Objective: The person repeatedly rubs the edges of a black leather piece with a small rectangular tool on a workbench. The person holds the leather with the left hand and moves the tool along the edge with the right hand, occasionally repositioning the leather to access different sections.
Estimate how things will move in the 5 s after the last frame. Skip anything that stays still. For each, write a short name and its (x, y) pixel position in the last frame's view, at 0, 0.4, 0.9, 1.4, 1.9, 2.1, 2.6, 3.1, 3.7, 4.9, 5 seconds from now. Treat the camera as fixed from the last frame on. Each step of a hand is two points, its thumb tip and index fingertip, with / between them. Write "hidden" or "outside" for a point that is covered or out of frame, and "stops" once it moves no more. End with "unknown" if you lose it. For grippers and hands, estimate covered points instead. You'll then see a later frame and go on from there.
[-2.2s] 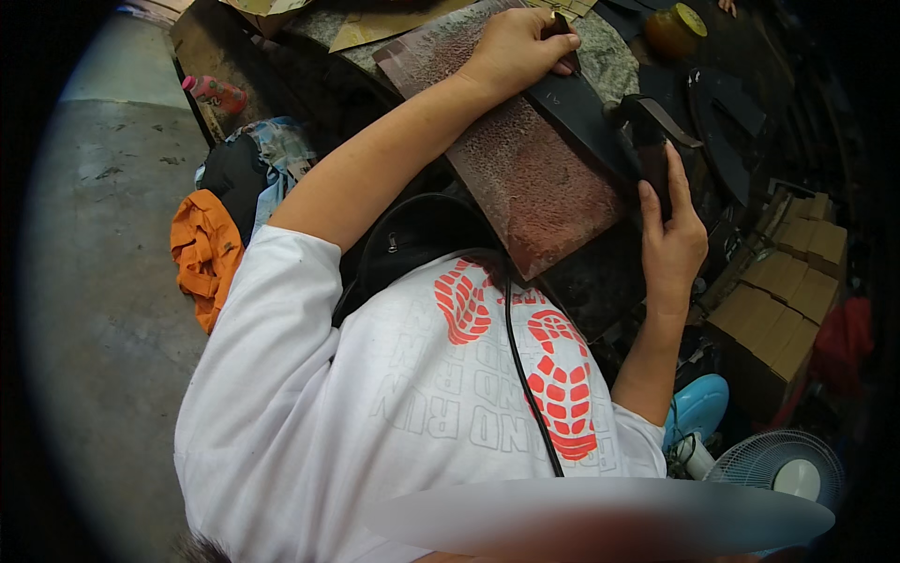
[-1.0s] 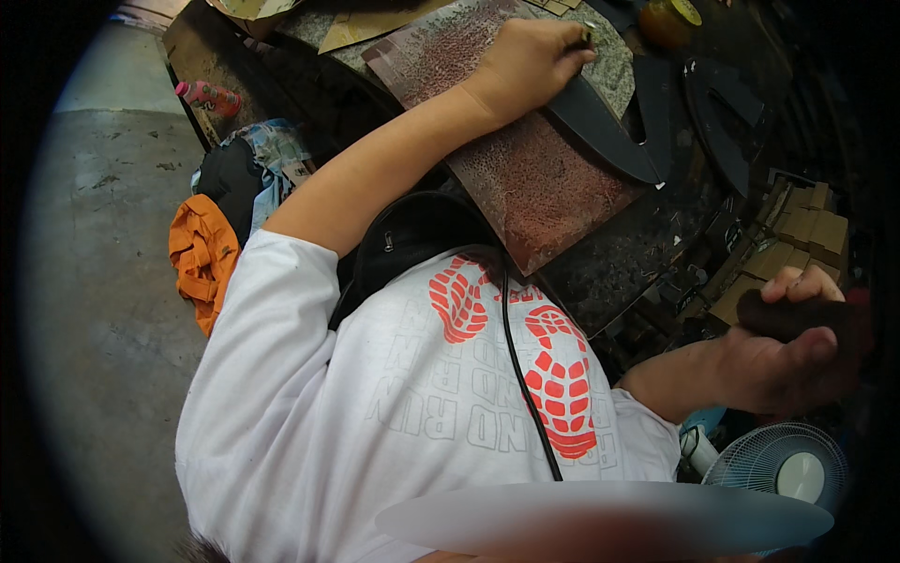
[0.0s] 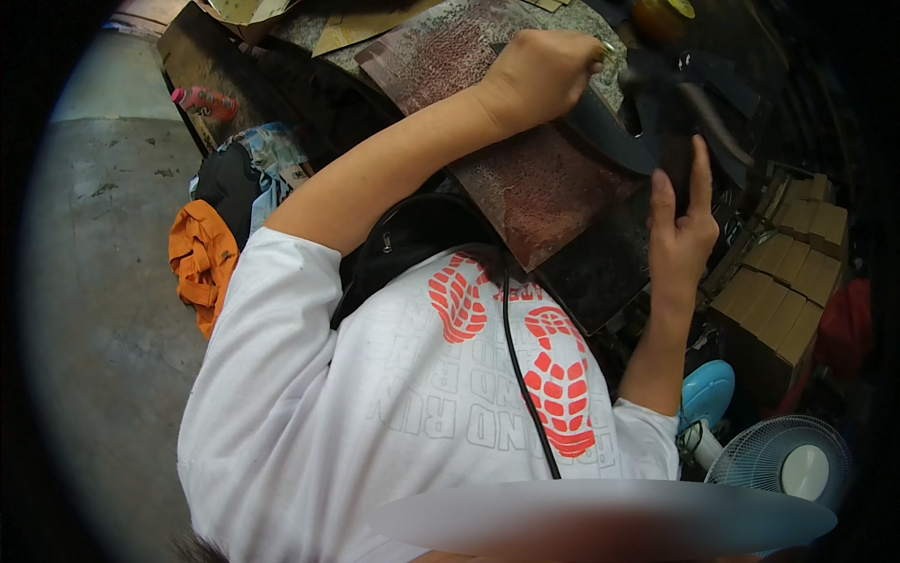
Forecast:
dark-handled hammer: (675, 127) (648, 147) (684, 133) (648, 147) (802, 216) (810, 310) (650, 150) (685, 150) (797, 303) (658, 171) (656, 169)
small metal punch: (605, 53) (569, 39) (612, 61) (568, 33) (574, 45) (610, 58) (578, 44) (619, 75) (592, 53) (589, 53) (587, 47)
U-shaped black leather piece: (598, 127) (575, 111) (603, 129) (576, 109) (586, 119) (596, 128) (581, 116) (606, 132) (597, 124) (588, 125) (588, 122)
left hand: (594, 63)/(592, 54) (576, 46)/(563, 52) (599, 68)/(599, 60) (567, 24)/(567, 34) (586, 55)/(580, 50) (601, 73)/(600, 61) (582, 52)/(573, 59) (605, 80)/(607, 71) (603, 74)/(595, 65) (609, 63)/(598, 64) (605, 62)/(594, 66)
right hand: (668, 181)/(698, 145) (643, 195)/(671, 154) (676, 184)/(705, 146) (639, 191)/(669, 152) (780, 249)/(779, 216) (801, 268)/(795, 211) (643, 197)/(671, 158) (669, 189)/(701, 156) (802, 319)/(788, 266) (646, 215)/(673, 182) (645, 216)/(673, 183)

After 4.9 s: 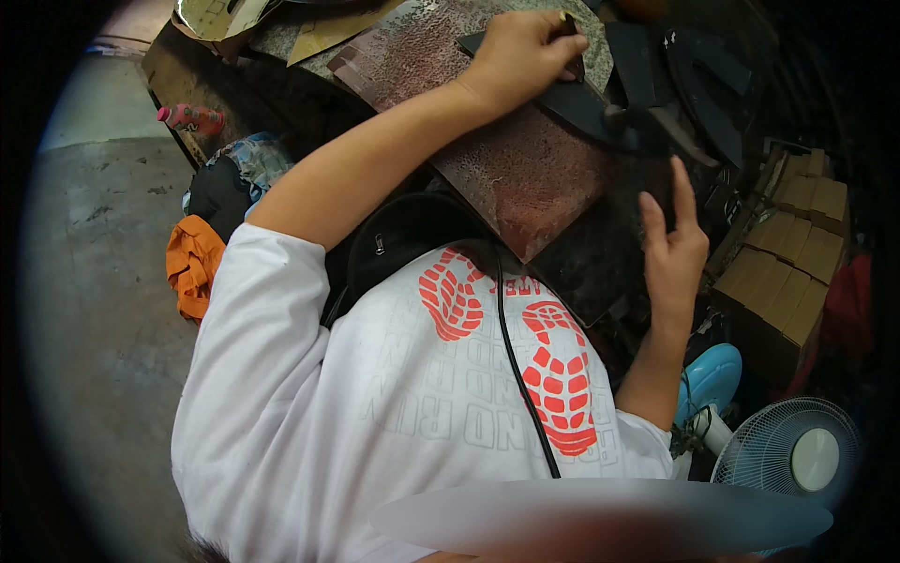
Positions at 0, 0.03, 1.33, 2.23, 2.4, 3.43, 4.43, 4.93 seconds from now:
dark-handled hammer: (652, 152) (650, 149) (645, 152) (625, 130) (626, 131) (626, 121) (629, 122) (831, 327)
small metal punch: (572, 35) (571, 29) (540, 36) (542, 4) (542, 4) (538, 2) (541, 8) (582, 28)
U-shaped black leather piece: (577, 108) (577, 105) (577, 88) (551, 80) (551, 79) (554, 79) (556, 82) (579, 94)
left hand: (594, 44)/(583, 45) (590, 43)/(579, 48) (547, 53)/(548, 50) (555, 21)/(553, 17) (548, 20)/(547, 25) (553, 14)/(548, 22) (554, 17)/(548, 26) (582, 50)/(575, 37)
right hand: (643, 198)/(669, 162) (642, 199)/(669, 163) (631, 203)/(655, 175) (620, 182)/(647, 143) (621, 182)/(648, 141) (624, 177)/(648, 134) (626, 178)/(651, 136) (835, 307)/(830, 214)

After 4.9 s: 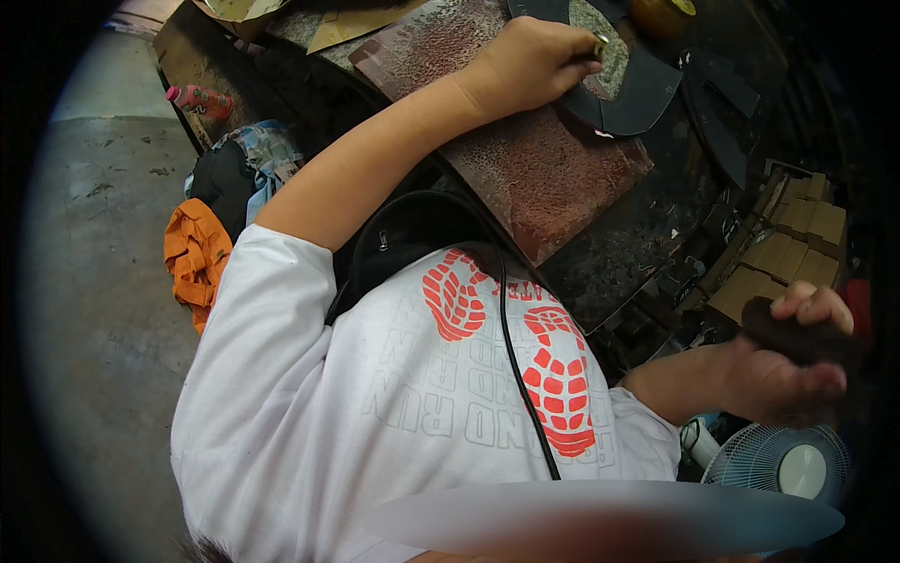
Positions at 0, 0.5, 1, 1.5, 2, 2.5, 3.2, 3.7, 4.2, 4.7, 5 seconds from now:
dark-handled hammer: (823, 342) (644, 145) (803, 297) (646, 145) (707, 137) (650, 150) (800, 286) (643, 143) (640, 130) (649, 144) (649, 145)
small metal punch: (598, 45) (566, 29) (615, 63) (575, 40) (627, 84) (584, 46) (617, 67) (580, 45) (591, 52) (584, 46) (583, 46)
U-shaped black leather piece: (591, 110) (572, 101) (604, 115) (578, 106) (615, 116) (581, 110) (610, 114) (576, 107) stops
left hand: (596, 68)/(590, 54) (575, 39)/(569, 48) (606, 81)/(603, 65) (588, 52)/(582, 51) (615, 90)/(614, 72) (595, 61)/(588, 58) (613, 88)/(607, 72) (593, 56)/(587, 60) (595, 56)/(589, 48) (592, 56)/(580, 62) (590, 56)/(580, 62)
right hand: (827, 323)/(826, 236) (638, 197)/(663, 163) (777, 256)/(791, 199) (639, 196)/(666, 162) (743, 233)/(744, 194) (643, 204)/(666, 172) (793, 277)/(799, 233) (634, 191)/(660, 154) (637, 179)/(663, 140) (642, 190)/(666, 155) (641, 199)/(665, 164)

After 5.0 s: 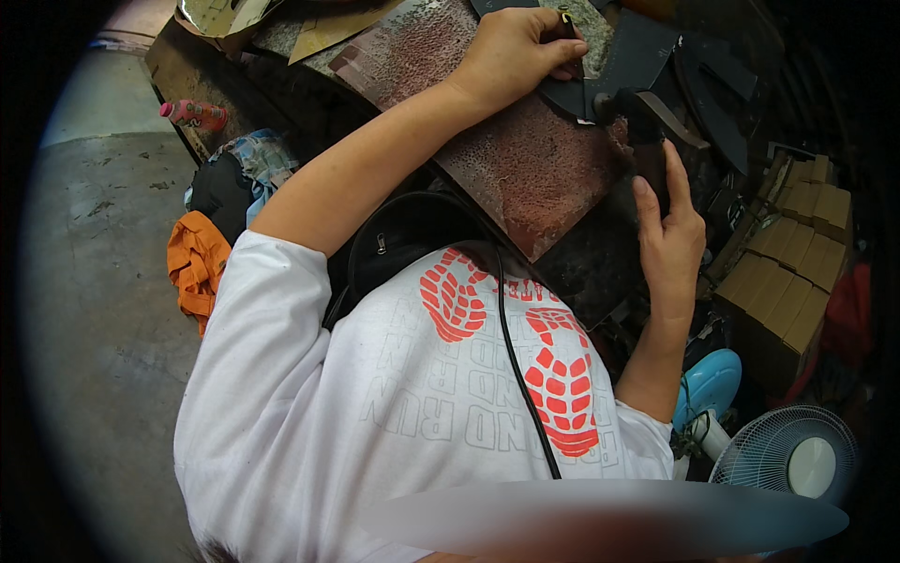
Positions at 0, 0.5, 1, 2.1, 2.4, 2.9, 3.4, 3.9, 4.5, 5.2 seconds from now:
dark-handled hammer: (645, 134) (696, 119) (696, 116) (633, 124) (633, 115) (668, 105) (643, 125) (631, 116) stops
small metal punch: (571, 35) (619, 72) (618, 70) (608, 45) (588, 44) (512, 6) (539, 23) (557, 30) (554, 28) (540, 12)
U-shaped black leather piece: (567, 97) (606, 105) (610, 103) (589, 105) (576, 102) (560, 75) (562, 87) (560, 90) (561, 88) (566, 85)
left hand: (578, 45)/(569, 53) (612, 84)/(612, 66) (610, 83)/(608, 66) (612, 68)/(589, 54) (602, 60)/(590, 49) outside (536, 9)/(532, 16) (558, 39)/(553, 42) (555, 36)/(552, 40) (556, 25)/(555, 24)
right hand: (639, 191)/(663, 153) (742, 191)/(741, 148) (686, 177)/(706, 140) (632, 171)/(656, 130) (634, 163)/(654, 120) (658, 154)/(675, 114) (641, 172)/(660, 131) (631, 168)/(651, 127) (646, 164)/(666, 128) (634, 166)/(657, 122)

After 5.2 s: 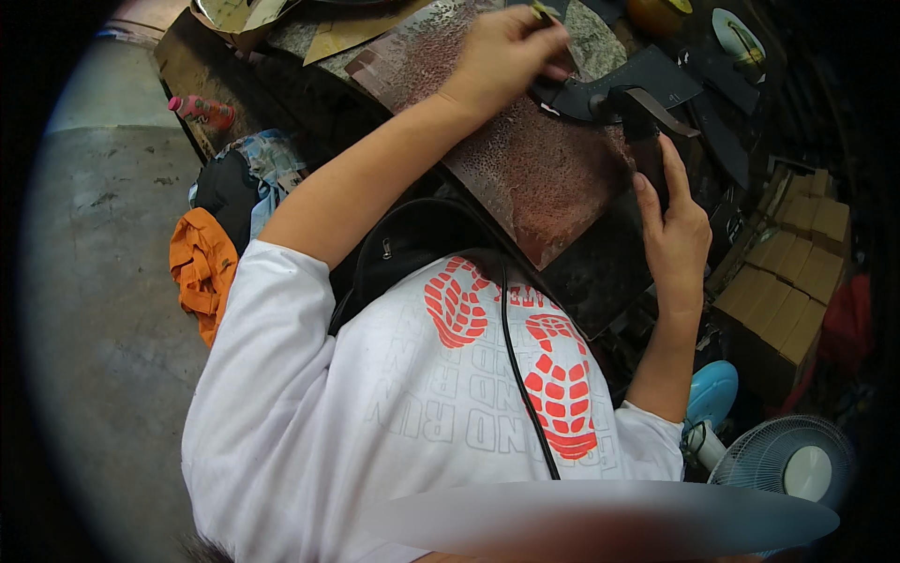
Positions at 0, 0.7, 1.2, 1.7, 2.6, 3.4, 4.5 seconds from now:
dark-handled hammer: (640, 129) (669, 132) (636, 129) (637, 128) (814, 250) (690, 127) (663, 123)
small metal punch: (551, 25) (556, 33) (566, 23) (549, 34) (573, 37) (527, 14) hidden
U-shaped black leather piece: (574, 99) (582, 110) (568, 96) (568, 98) (600, 116) (589, 106) (575, 85)
left hand: (566, 39)/(565, 38) (563, 48)/(557, 55) (559, 33)/(550, 37) (551, 40)/(550, 44) (576, 53)/(571, 42) (541, 28)/(539, 34) outside
right hand: (637, 180)/(662, 136) (655, 178)/(678, 141) (633, 174)/(657, 135) (636, 171)/(659, 132) (807, 243)/(813, 151) (682, 167)/(691, 148) (642, 164)/(662, 147)

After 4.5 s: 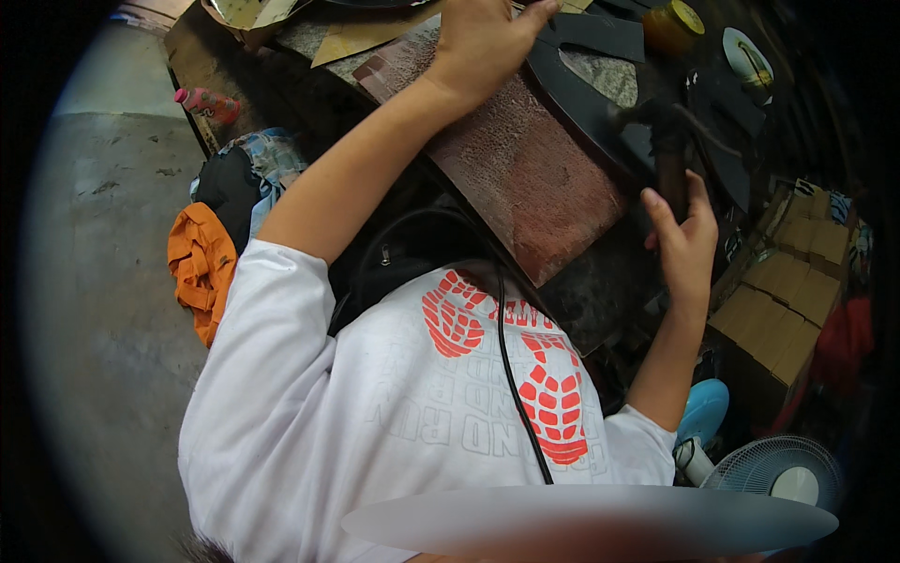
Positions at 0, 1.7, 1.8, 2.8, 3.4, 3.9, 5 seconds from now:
dark-handled hammer: (669, 146) (835, 278) (821, 252) (653, 125) (672, 126) (647, 145) (822, 315)
small metal punch: hidden (594, 46) (596, 49) (556, 30) (575, 35) (564, 32) (589, 51)
U-shaped black leather piece: (584, 104) (600, 124) (600, 124) (583, 105) (599, 119) (571, 124) (586, 138)
left hand: (547, 3)/(541, 0) (591, 66)/(577, 50) (594, 71)/(583, 54) (572, 44)/(565, 37) (584, 53)/(569, 45) (566, 42)/(555, 40) (586, 66)/(582, 51)
right hand: (646, 187)/(667, 169) (803, 220)/(817, 130) (802, 219)/(809, 124) (667, 179)/(687, 136) (674, 177)/(690, 153) (645, 198)/(667, 161) (836, 311)/(822, 208)

